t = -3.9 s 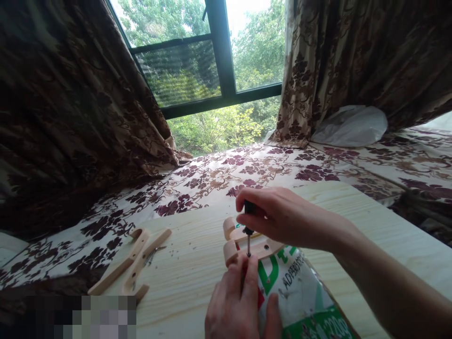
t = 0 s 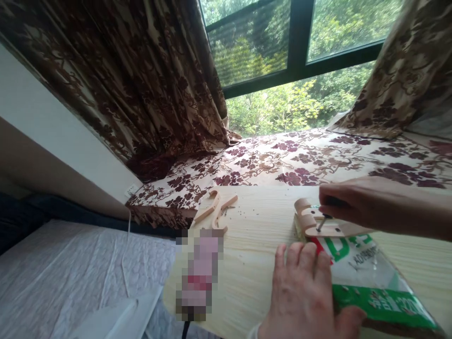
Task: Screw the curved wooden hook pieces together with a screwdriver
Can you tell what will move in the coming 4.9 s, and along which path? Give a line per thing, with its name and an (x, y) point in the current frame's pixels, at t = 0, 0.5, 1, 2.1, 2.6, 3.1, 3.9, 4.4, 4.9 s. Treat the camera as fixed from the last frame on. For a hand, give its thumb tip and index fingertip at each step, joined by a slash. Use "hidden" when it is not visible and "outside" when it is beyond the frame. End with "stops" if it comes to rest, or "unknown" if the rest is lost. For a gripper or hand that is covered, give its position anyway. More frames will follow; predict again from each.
small black-handled screwdriver: (329, 209) (320, 205) (322, 207) (321, 208) (322, 210) (321, 210) (323, 209) (323, 206) (320, 205)
left hand: (366, 317)/(325, 256) (335, 267)/(316, 230) (334, 262)/(319, 228) (335, 262)/(317, 226) (331, 261)/(318, 226) (334, 263)/(318, 228) (326, 260)/(316, 227) stops
right hand: (320, 206)/(334, 209) (316, 197)/(320, 201) (322, 203)/(322, 208) (320, 202)/(325, 205) (323, 205)/(325, 210) (319, 204)/(320, 210) (324, 207)/(323, 213) (325, 208)/(314, 206) (320, 205)/(315, 203)

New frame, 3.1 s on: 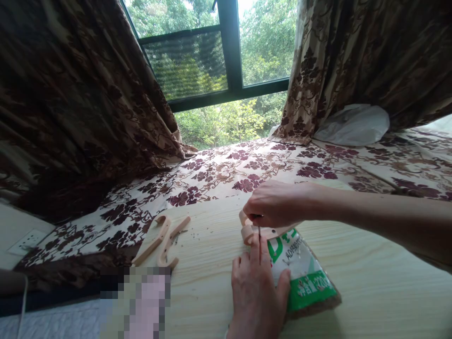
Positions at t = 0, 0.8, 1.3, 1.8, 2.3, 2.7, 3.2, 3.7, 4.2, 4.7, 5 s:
right hand: (256, 218)/(258, 223) (259, 220)/(260, 225) (260, 221)/(254, 220) (256, 219)/(253, 217) (257, 213)/(258, 215) (257, 213)/(262, 217) (260, 216)/(263, 220) (261, 219)/(261, 223) (261, 217)/(261, 222) (267, 219)/(268, 227) (263, 217)/(264, 218)

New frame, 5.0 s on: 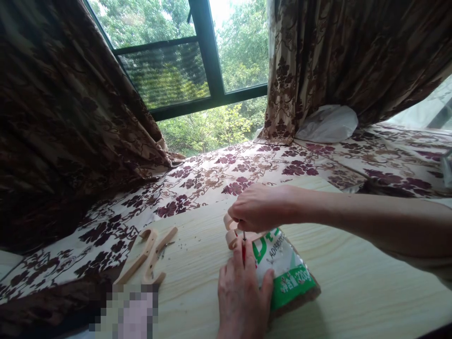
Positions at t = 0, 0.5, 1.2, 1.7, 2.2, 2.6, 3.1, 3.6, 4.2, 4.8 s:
right hand: (242, 222)/(245, 223) (236, 221)/(241, 220) (234, 224)/(239, 224) (229, 225)/(234, 219) (233, 218)/(238, 215) (232, 216)/(237, 214) (224, 217)/(231, 216) (228, 223)/(235, 221) (231, 225)/(236, 223) (234, 219)/(238, 218)

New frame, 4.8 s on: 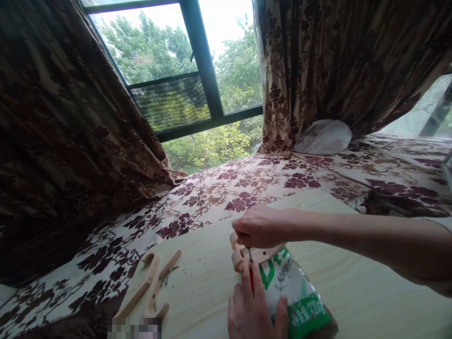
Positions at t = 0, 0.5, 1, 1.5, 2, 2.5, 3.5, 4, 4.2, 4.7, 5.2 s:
small black-handled screwdriver: (249, 248) (250, 250) (249, 251) (249, 252) (249, 252) (248, 245) (249, 243) (248, 247) (250, 257) (247, 243) (248, 240)
right hand: (241, 239)/(244, 237) (244, 242)/(246, 241) (242, 242)/(244, 243) (244, 243)/(245, 247) (244, 243)/(245, 245) (248, 242)/(242, 242) (247, 244)/(245, 241) (241, 239)/(246, 234) (245, 247)/(246, 250) (245, 246)/(243, 247) (246, 243)/(248, 237)

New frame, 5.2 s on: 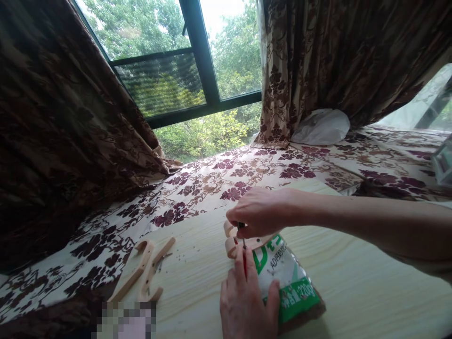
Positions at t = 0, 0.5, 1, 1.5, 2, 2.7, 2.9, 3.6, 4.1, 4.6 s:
small black-handled screwdriver: (242, 229) (241, 229) (239, 238) (238, 240) (239, 236) (240, 244) (240, 249) (240, 243) (241, 249) (242, 251)
left hand: (262, 278)/(249, 248) (259, 279)/(247, 250) (260, 281)/(246, 251) (265, 281)/(246, 251) (268, 279)/(246, 251) (271, 277)/(246, 250) (269, 277)/(246, 251) (264, 279)/(246, 250) (261, 282)/(246, 251) (261, 281)/(247, 251)
right hand: (239, 231)/(241, 226) (238, 230)/(240, 227) (233, 228)/(238, 226) (229, 231)/(238, 229) (228, 224)/(239, 224) (233, 237)/(236, 235) (236, 240)/(241, 242) (235, 235)/(238, 237) (238, 241)/(243, 241) (240, 241)/(241, 242)

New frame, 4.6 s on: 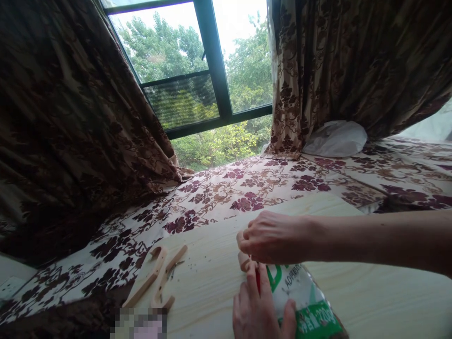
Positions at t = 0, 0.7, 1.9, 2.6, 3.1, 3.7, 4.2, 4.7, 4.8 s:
small black-handled screwdriver: (257, 263) (257, 261) (257, 257) (257, 259) (257, 259) (258, 258) (255, 252) stops
right hand: (255, 252)/(256, 253) (253, 251)/(256, 252) (252, 248)/(256, 250) (250, 253)/(256, 254) (256, 255)/(255, 260) (255, 251)/(256, 250) (248, 243)/(253, 240) (245, 239)/(252, 241) (244, 238)/(251, 237)

